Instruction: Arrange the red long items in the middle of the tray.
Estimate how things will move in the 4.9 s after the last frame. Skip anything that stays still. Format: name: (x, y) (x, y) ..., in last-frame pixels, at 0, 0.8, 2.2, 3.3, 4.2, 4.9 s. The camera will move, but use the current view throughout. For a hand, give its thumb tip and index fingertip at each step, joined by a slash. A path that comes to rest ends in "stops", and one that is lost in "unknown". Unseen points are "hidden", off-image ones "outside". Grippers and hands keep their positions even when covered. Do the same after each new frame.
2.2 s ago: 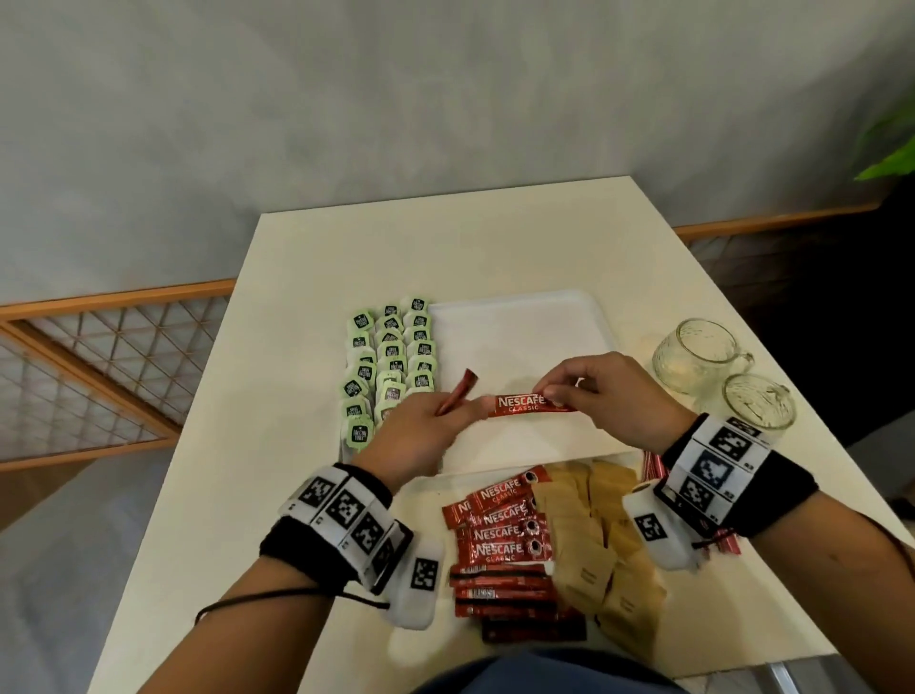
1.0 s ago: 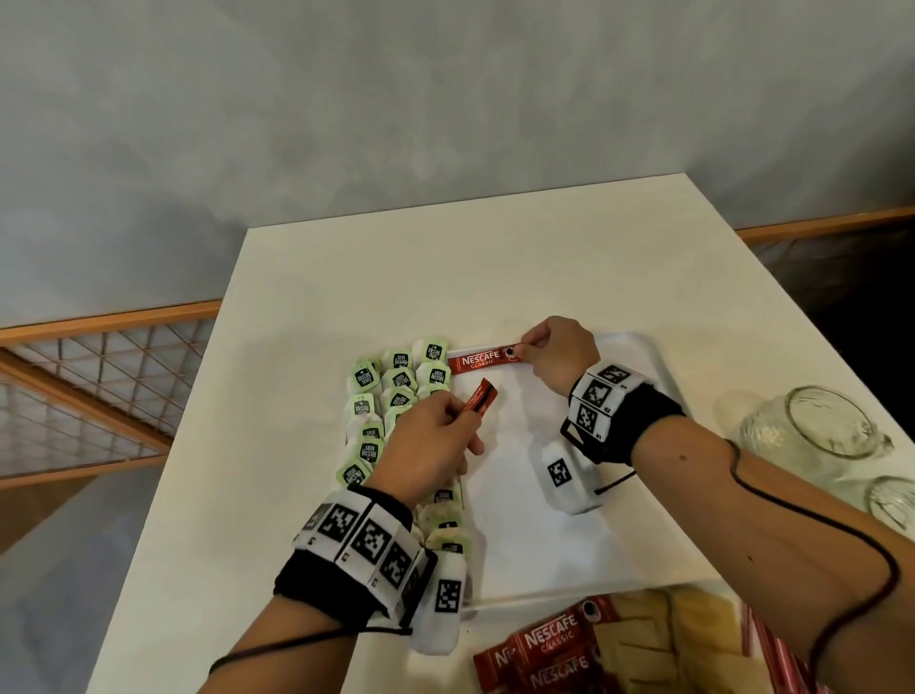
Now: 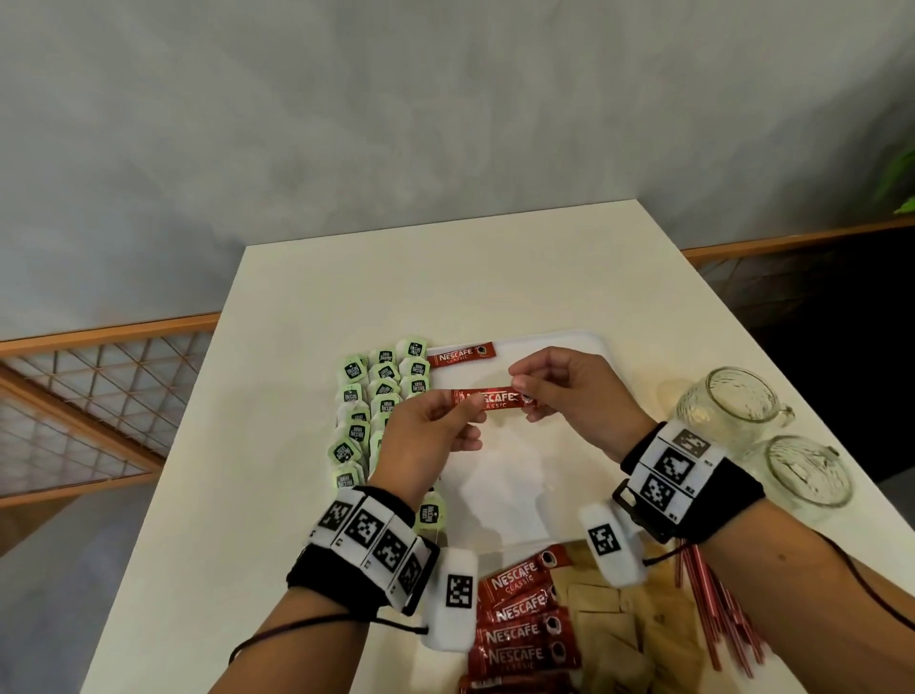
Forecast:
red Nescafe stick: (490, 399) (502, 385) (463, 368) stops
red Nescafe stick: (518, 471) (520, 670) hidden hidden (528, 481) (518, 462)
red Nescafe stick: (518, 471) hidden hidden hidden (457, 452) (453, 447)
red Nescafe stick: (518, 471) hidden hidden hidden (452, 450) (448, 445)
red Nescafe stick: (518, 471) hidden hidden hidden (448, 449) (445, 443)
left hand: (477, 396)/(481, 402) (442, 379)/(441, 388) (496, 539)/(494, 538) outside/(535, 658) (504, 492)/(490, 469) (498, 464)/(491, 462)
right hand: (515, 383)/(512, 375) (535, 378)/(528, 378) (532, 535)/(527, 514) outside (530, 506)/(528, 462) (519, 470)/(517, 459)

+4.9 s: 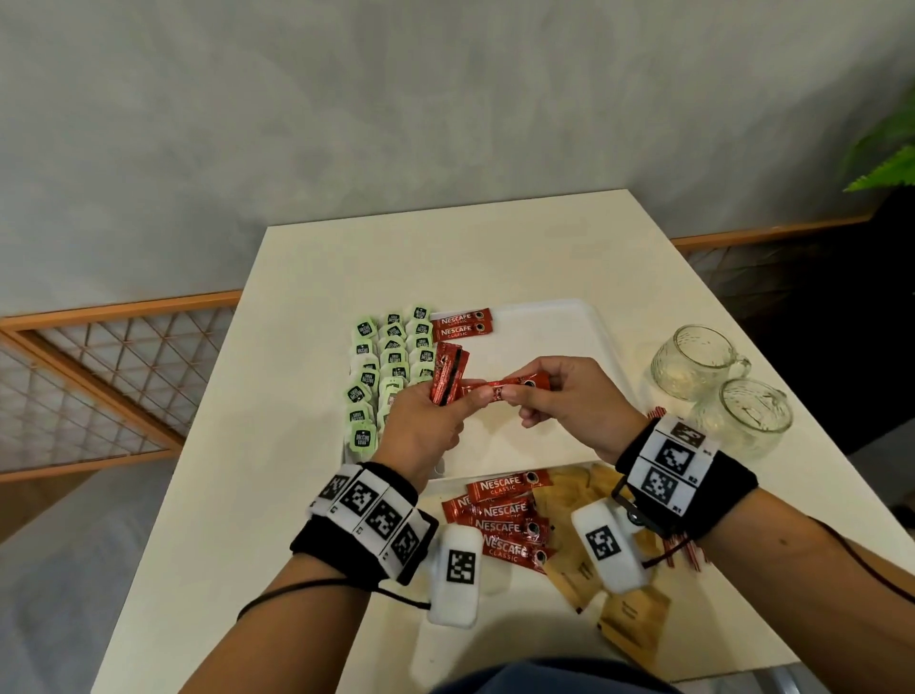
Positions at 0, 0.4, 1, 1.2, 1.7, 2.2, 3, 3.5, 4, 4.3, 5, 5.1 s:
red Nescafe stick: (505, 386) (481, 369) (465, 343) stops
red Nescafe stick: (450, 373) (430, 356) (407, 350) (409, 351) (474, 364) (487, 371) (478, 351) (473, 357) stops
red Nescafe stick: (446, 372) (427, 355) (404, 349) (406, 350) (468, 364) (468, 367) (431, 344) (397, 343) (418, 363) (458, 363) (501, 361) (490, 359)
red Nescafe stick: (443, 371) (424, 352) (400, 345) (402, 345) (463, 360) (463, 363) (426, 341) (375, 327) (397, 337) (432, 341) (453, 361) (446, 356)
left hand: (487, 387)/(482, 388) (460, 376)/(450, 374) (420, 359)/(409, 373) (424, 366)/(420, 370) (481, 374)/(467, 358) (497, 379)/(474, 391) (454, 345)/(449, 361) (386, 337)/(392, 348) (414, 346)/(419, 351) (449, 340)/(458, 351) (478, 353)/(478, 373) (474, 347)/(471, 371)
right hand: (505, 392)/(504, 385) (516, 361)/(504, 361) (480, 338)/(500, 330) (476, 335)/(498, 330) (468, 335)/(475, 348) (502, 361)/(496, 332) (506, 344)/(504, 348) (498, 349)/(504, 353) (482, 326)/(499, 333) (471, 347)/(472, 354) (494, 363)/(494, 363) (500, 356)/(494, 358)

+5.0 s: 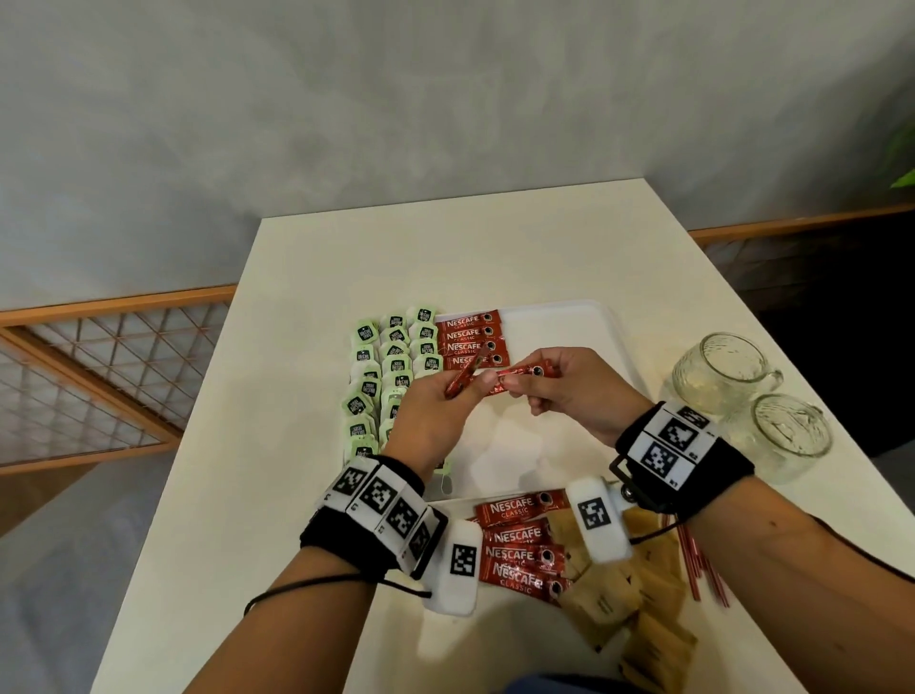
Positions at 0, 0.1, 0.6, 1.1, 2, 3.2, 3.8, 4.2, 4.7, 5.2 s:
red Nescafe stick: (515, 378) (502, 375) (511, 389) (479, 377) hidden (478, 374) stops
red Nescafe stick: (462, 379) (455, 374) (424, 338) (416, 363) (476, 370) (483, 386) stops
red Nescafe stick: hidden hidden hidden hidden hidden hidden hidden (533, 557) (543, 535) (509, 501)
red Nescafe stick: hidden hidden hidden hidden hidden hidden hidden (531, 574) (540, 546) (501, 509)
red Nescafe stick: hidden hidden hidden hidden hidden hidden hidden (530, 551) (538, 535) (498, 513)
left hand: (490, 369)/(488, 390) (485, 364)/(481, 387) (410, 341)/(411, 356) (401, 352)/(407, 368) (464, 377)/(463, 382) (443, 369)/(448, 381) (523, 585)/(515, 525) (538, 586)/(517, 525) (539, 555)/(518, 525) (519, 519)/(497, 497)
right hand: (507, 380)/(506, 378) (514, 373)/(506, 373) (539, 371)/(536, 379) (504, 362)/(518, 355) (511, 358)/(505, 360) (505, 378)/(525, 374) (534, 580)/(525, 526) (546, 602)/(537, 547) (536, 576)/(538, 559) (516, 520)/(509, 507)

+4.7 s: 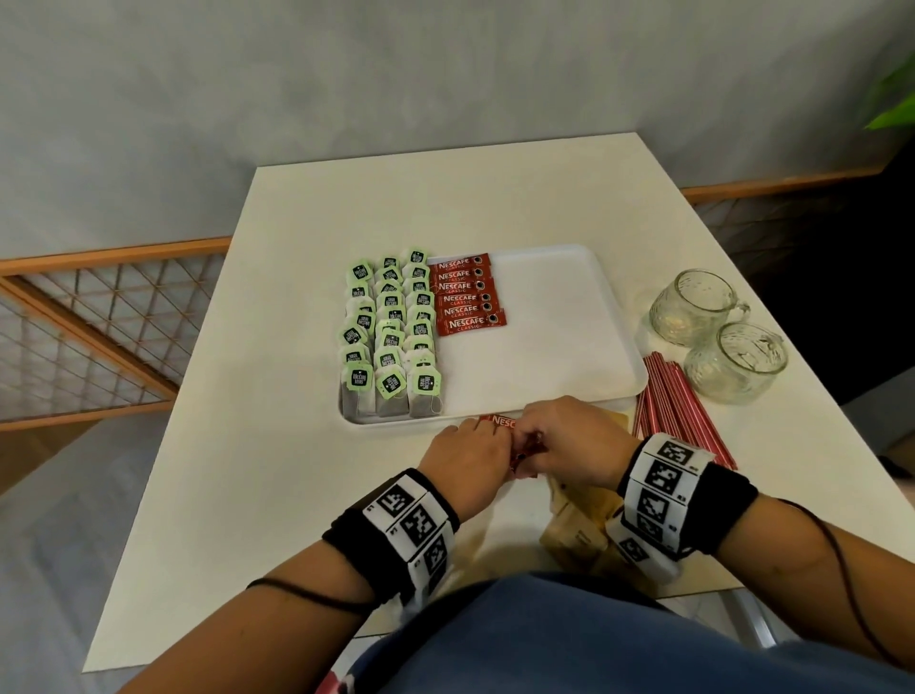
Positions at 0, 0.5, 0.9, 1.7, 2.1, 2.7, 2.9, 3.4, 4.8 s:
red Nescafe stick: (523, 448) (493, 414) (482, 374) (497, 349) (479, 335) stops
red Nescafe stick: (519, 452) (484, 418) (475, 396) (406, 301) (414, 324) (461, 324) (460, 324) (491, 342) (476, 347)
red Nescafe stick: (518, 444) (481, 421) (467, 408) (397, 306) (393, 323) (415, 323) (415, 316) (404, 310) (472, 321)
left hand: (518, 460)/(501, 438) (501, 425)/(481, 409) (505, 401)/(495, 409) (404, 306)/(405, 322) (408, 330)/(411, 332) (449, 326)/(449, 320) (459, 330)/(453, 317) (409, 308)/(399, 313) (453, 301)/(459, 315)
right hand: (515, 476)/(517, 462) (497, 424)/(491, 413) (498, 384)/(491, 350) (529, 339)/(528, 339) (504, 327)/(521, 318) (472, 300)/(476, 312) (482, 313)/(482, 312) (524, 329)/(522, 330) (497, 301)/(499, 302)

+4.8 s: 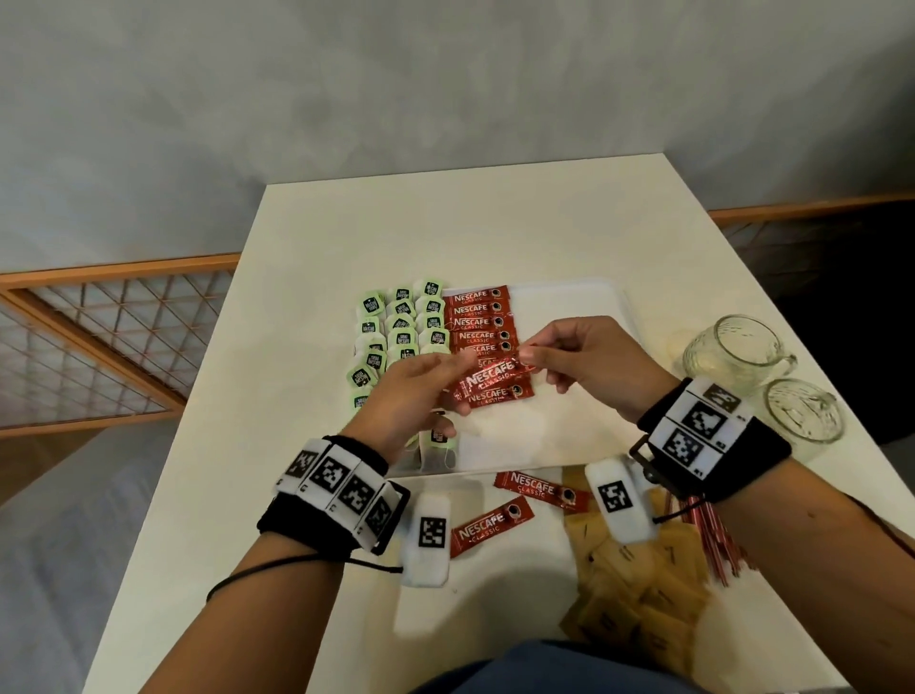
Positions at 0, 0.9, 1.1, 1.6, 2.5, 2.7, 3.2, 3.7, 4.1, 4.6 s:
red Nescafe stick: (493, 376) (498, 411) stops
red Nescafe stick: (540, 489) (540, 489) (540, 489) (541, 488) (509, 459) (512, 431) (515, 435) (501, 429) stops
red Nescafe stick: (490, 527) (490, 527) (490, 527) (490, 527) (457, 450) (450, 427) (432, 379) (448, 411) (473, 386) (502, 410)
left hand: (473, 356)/(479, 367) (442, 371)/(451, 365) (443, 377)/(448, 372) (512, 525)/(481, 501) (502, 471)/(491, 472) (493, 443)/(480, 445) (426, 388)/(433, 409) (454, 422)/(448, 419) (470, 398)/(465, 395) (458, 405)/(455, 400)
right hand: (522, 355)/(524, 356) (517, 401)/(536, 402) (516, 398)/(539, 397) (541, 479)/(546, 471) (530, 481)/(533, 463) (540, 435)/(530, 428) (547, 429)/(538, 428) (512, 382)/(524, 382) (519, 367)/(515, 368) (538, 396)/(536, 402)

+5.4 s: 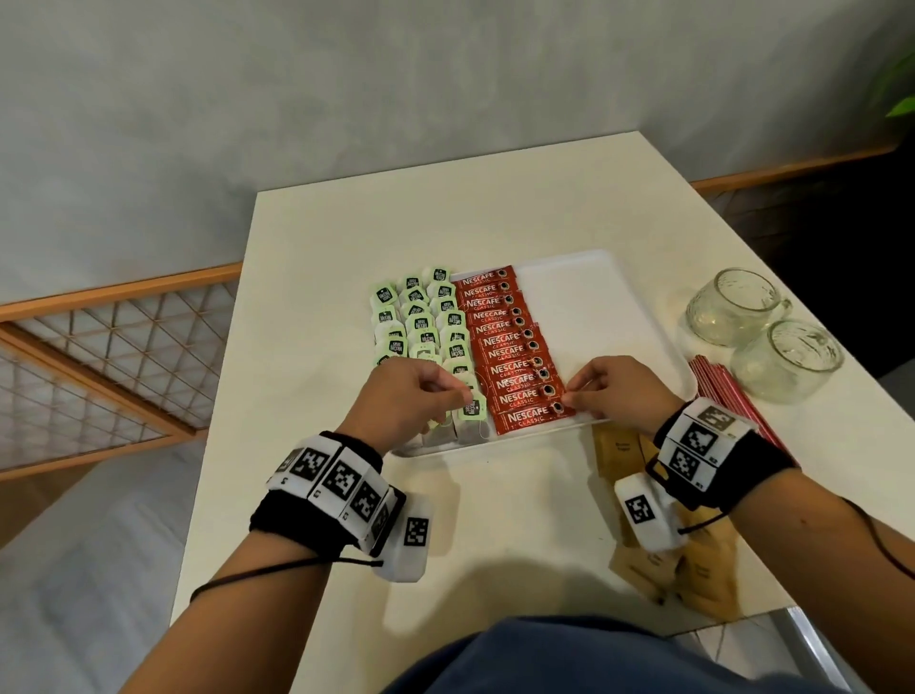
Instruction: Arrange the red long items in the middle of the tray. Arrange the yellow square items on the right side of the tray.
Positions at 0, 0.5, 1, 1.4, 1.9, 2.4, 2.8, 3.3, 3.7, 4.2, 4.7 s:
bunch of yellow-brown sugar packets: (669, 537) (669, 537) (685, 505) (671, 474) (654, 421) (606, 369) (558, 342) (535, 305) (564, 315) (534, 289) (498, 269)
yellow-brown sugar packet: hidden hidden hidden hidden (694, 412) (628, 372) (612, 351) (586, 303) (574, 307) (549, 289) (550, 282)
left hand: (471, 395)/(465, 398) (622, 482)/(612, 462) (681, 574)/(687, 457) (661, 512)/(640, 449) (626, 403)/(611, 392) (620, 364)/(586, 347) (567, 338)/(554, 327) (535, 299)/(528, 297) (569, 311)/(552, 309) (539, 289)/(525, 289) (499, 274)/(488, 275)
right hand: (561, 400)/(570, 391) (650, 446)/(640, 421) (719, 569)/(681, 448) (690, 507)/(664, 446) (695, 434)/(698, 422) (623, 378)/(609, 364) (611, 347)/(616, 340) (594, 299)/(591, 305) (578, 308)/(569, 281) (559, 293)/(564, 287) (557, 282)/(562, 277)

